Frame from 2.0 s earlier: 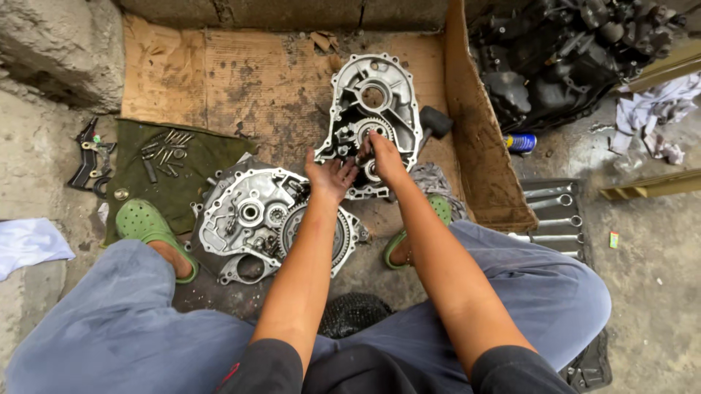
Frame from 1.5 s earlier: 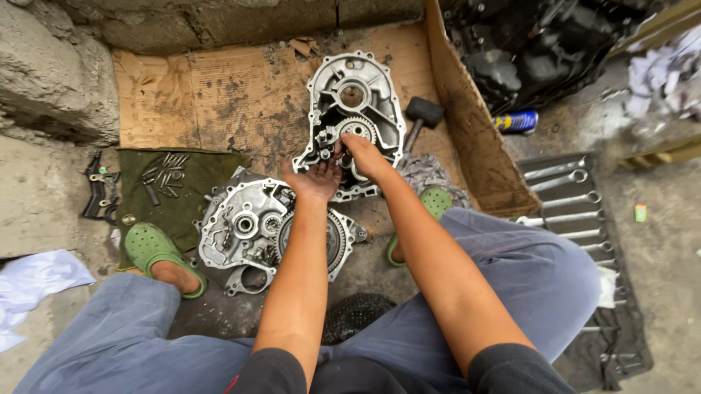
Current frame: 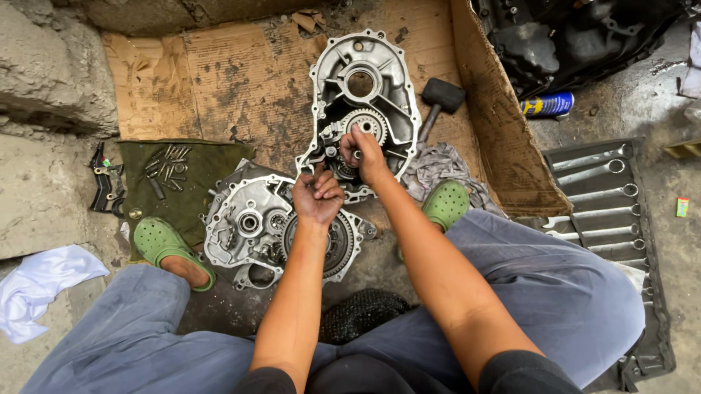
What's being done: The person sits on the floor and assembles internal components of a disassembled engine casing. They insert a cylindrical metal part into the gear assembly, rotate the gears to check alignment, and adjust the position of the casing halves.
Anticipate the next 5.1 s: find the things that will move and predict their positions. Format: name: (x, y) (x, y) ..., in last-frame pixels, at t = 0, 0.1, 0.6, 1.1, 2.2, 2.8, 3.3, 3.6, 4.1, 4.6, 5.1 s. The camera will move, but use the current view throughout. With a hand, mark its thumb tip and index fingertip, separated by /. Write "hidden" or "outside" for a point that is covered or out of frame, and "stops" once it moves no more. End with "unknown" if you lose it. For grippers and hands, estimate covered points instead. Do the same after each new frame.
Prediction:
silver gearbox casing half with gear cluster: (361, 115) (361, 115) (360, 116) (358, 118) (360, 117) (360, 116) (358, 115) (356, 115) (357, 114) (356, 115) (343, 125)
cylindrical metal gear shaft: (356, 155) (353, 154) (354, 152) (345, 154) (351, 153) (351, 152) (351, 151) (348, 151) (349, 151) (349, 151) (347, 143)
left hand: (311, 169)/(318, 161) (311, 168)/(316, 163) (323, 159)/(320, 156) (329, 163)/(326, 159) (323, 152)/(318, 157) (320, 152)/(321, 156) (318, 154)/(317, 157) (321, 153)/(322, 157) (318, 155)/(319, 158) (324, 162)/(316, 164) (134, 219)/(125, 196)
right hand: (351, 112)/(341, 152) (334, 113)/(344, 157) (352, 100)/(343, 147) (342, 101)/(339, 144) (334, 102)/(340, 151) (339, 97)/(339, 149) (351, 100)/(341, 144) (370, 110)/(345, 138) (361, 108)/(347, 140) (358, 101)/(348, 135) (339, 97)/(350, 136)

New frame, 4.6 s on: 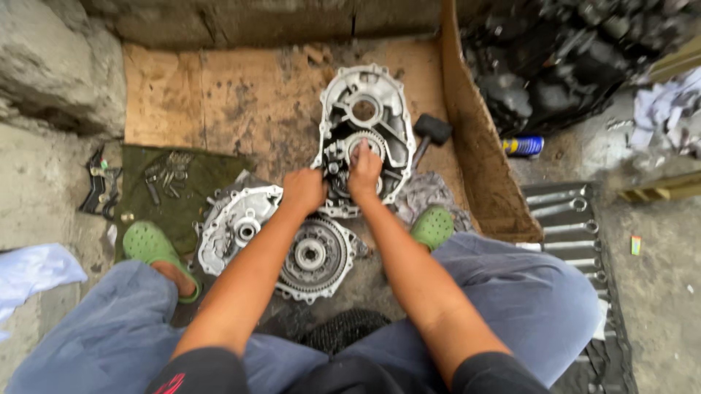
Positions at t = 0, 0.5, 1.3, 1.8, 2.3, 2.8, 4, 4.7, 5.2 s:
silver gearbox casing half with gear cluster: (363, 139) (353, 146) (347, 148) (345, 151) (344, 148) (344, 148) (356, 148) stops
left hand: (328, 179)/(320, 181) (157, 212)/(148, 190) (171, 242)/(174, 217) (164, 236)/(167, 209) (164, 235)/(165, 204) (174, 235)/(175, 204) (303, 155)/(301, 165) stops
right hand: (367, 127)/(355, 156) (352, 121)/(358, 157) (370, 120)/(359, 163) (375, 133)/(360, 169) (371, 144)/(360, 161) (354, 131)/(361, 163) (367, 160)/(354, 179) (373, 161)/(358, 181) (365, 153)/(356, 174)

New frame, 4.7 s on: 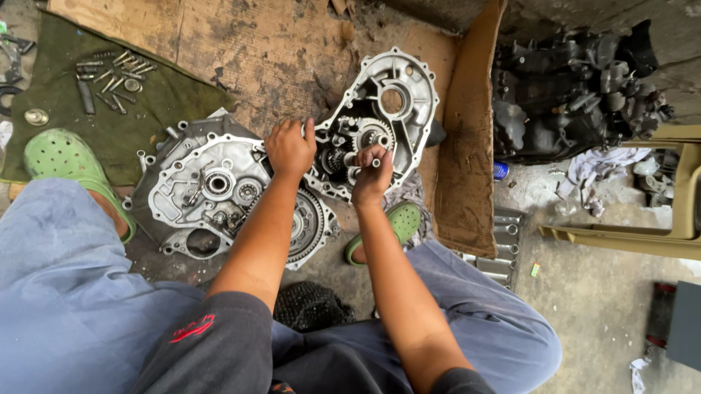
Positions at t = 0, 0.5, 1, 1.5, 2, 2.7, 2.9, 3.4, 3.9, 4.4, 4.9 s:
right hand: (394, 148)/(369, 162) (391, 137)/(370, 155) (386, 133)/(369, 161) (380, 126)/(369, 163) (402, 143)/(376, 164) (389, 155)/(372, 163) (397, 135)/(377, 156) (380, 129)/(369, 159) (381, 126)/(377, 155) (359, 130)/(366, 160) (382, 125)/(369, 147)

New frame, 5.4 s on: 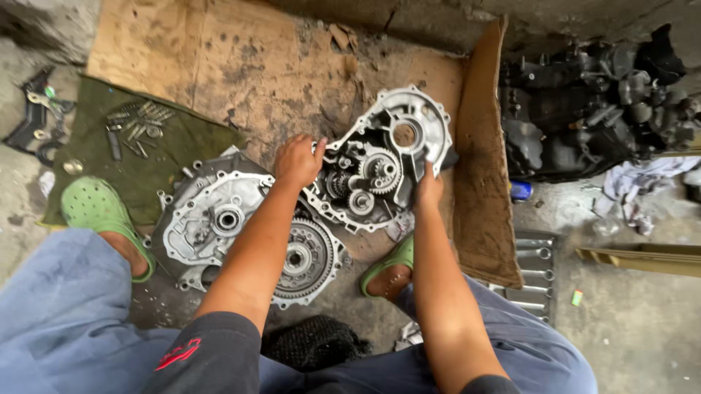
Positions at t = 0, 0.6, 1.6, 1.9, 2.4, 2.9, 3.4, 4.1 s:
silver gearbox casing half with gear cluster: (380, 160) (374, 176) (369, 153) (385, 146) (390, 166) (391, 174) stops
left hand: (333, 128)/(316, 128) (338, 93)/(316, 94) (307, 99)/(295, 89) (310, 145)/(288, 141) (349, 105)/(328, 91) (353, 109)/(327, 93) (340, 98)/(323, 102) (334, 107)/(348, 113)
right hand: (430, 147)/(424, 153) (411, 190)/(396, 189) (424, 175)/(422, 180) (454, 133)/(426, 134) (462, 205)/(434, 180) (522, 108)/(525, 102) (470, 215)/(439, 186) (476, 191)/(457, 164)

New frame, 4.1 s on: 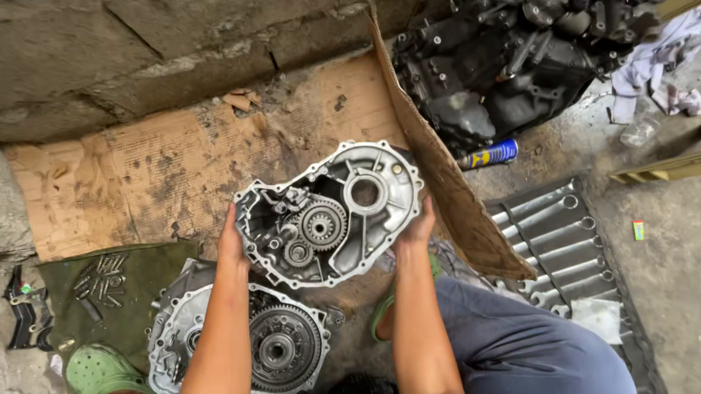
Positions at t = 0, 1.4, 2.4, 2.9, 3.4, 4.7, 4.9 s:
silver gearbox casing half with gear cluster: (329, 217) (359, 181) (358, 191) stops
left hand: (234, 191)/(258, 183) (232, 191)/(243, 196) outside outside outside outside outside
right hand: (431, 188)/(400, 169) (490, 144)/(484, 144) (130, 341)/(142, 341) (122, 384)/(130, 359) (131, 349)/(144, 342) (167, 376)/(177, 393) (172, 373)/outside

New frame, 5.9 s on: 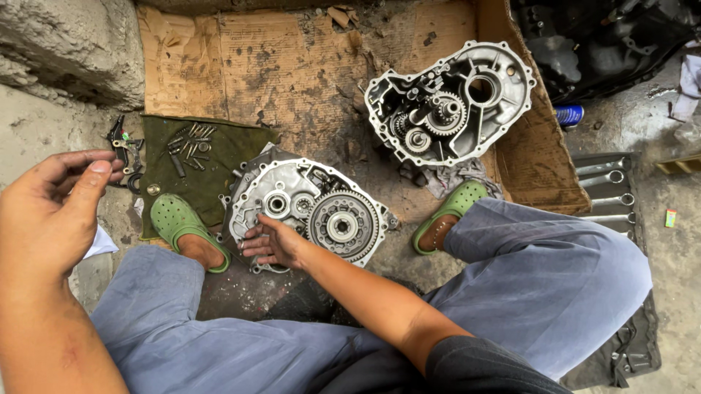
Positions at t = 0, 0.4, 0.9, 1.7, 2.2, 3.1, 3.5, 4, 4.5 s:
left hand: (106, 167)/(107, 155) (112, 163)/(115, 154) (110, 163)/(112, 155) (119, 161)/(118, 157) (117, 161)/(118, 157) (115, 162)/(115, 156) (115, 163)/(114, 157) (116, 164)/(116, 158) (110, 165)/(110, 161)
right hand: (259, 213)/(245, 236) (269, 206)/(250, 228) (279, 195)/(257, 215) (266, 214)/(244, 234) (279, 202)/(249, 219) (279, 198)/(254, 218) (273, 200)/(251, 211) (272, 181)/(249, 193) (262, 204)/(239, 223)

